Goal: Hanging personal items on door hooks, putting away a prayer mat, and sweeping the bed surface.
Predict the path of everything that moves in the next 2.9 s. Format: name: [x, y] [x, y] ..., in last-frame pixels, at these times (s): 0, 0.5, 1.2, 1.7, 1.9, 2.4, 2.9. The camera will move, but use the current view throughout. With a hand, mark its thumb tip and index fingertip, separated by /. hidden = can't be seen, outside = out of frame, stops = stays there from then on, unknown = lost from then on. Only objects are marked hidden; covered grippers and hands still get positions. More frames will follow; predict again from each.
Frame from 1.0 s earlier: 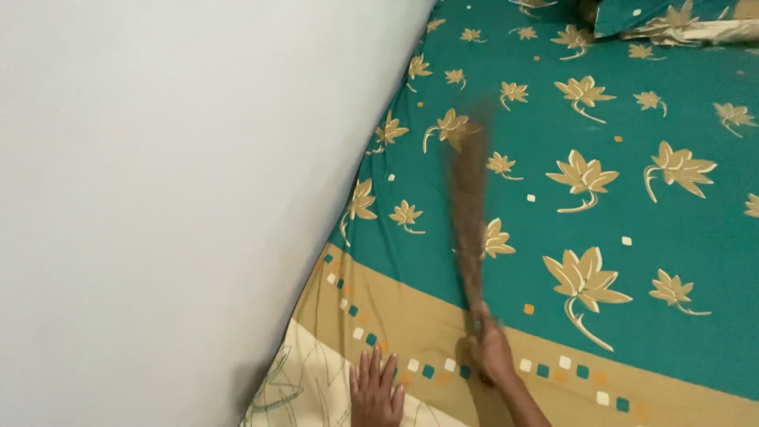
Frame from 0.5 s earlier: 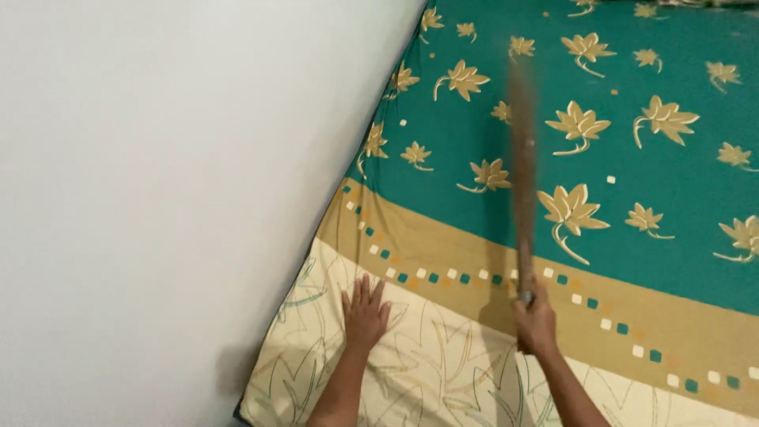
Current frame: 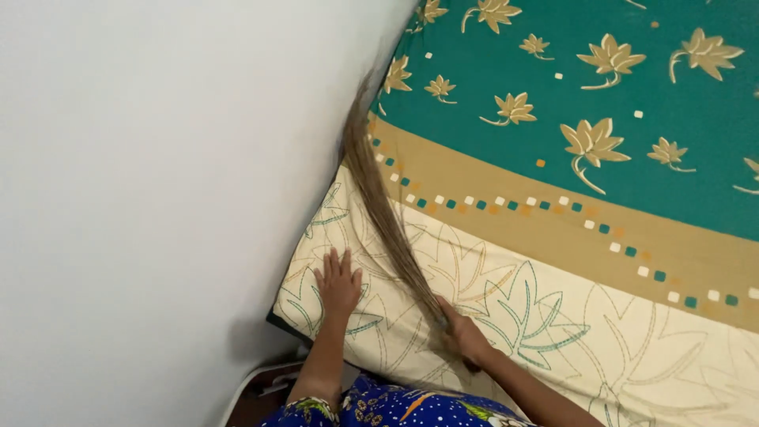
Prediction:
brown stick broom: [395, 241] [649, 243] [553, 238] [414, 296] [465, 278] outside [625, 349]
left hand: [361, 268]/[349, 247] [304, 288]/[275, 292] [277, 321]/[273, 325] [286, 322]/[266, 322] [386, 350]/[377, 325] [441, 379]/[447, 374] [428, 378]/[436, 373]
right hand: [442, 332]/[442, 291] [579, 340]/[603, 327] [549, 394]/[576, 356] outside/[499, 410] outside/[522, 398] outside outside

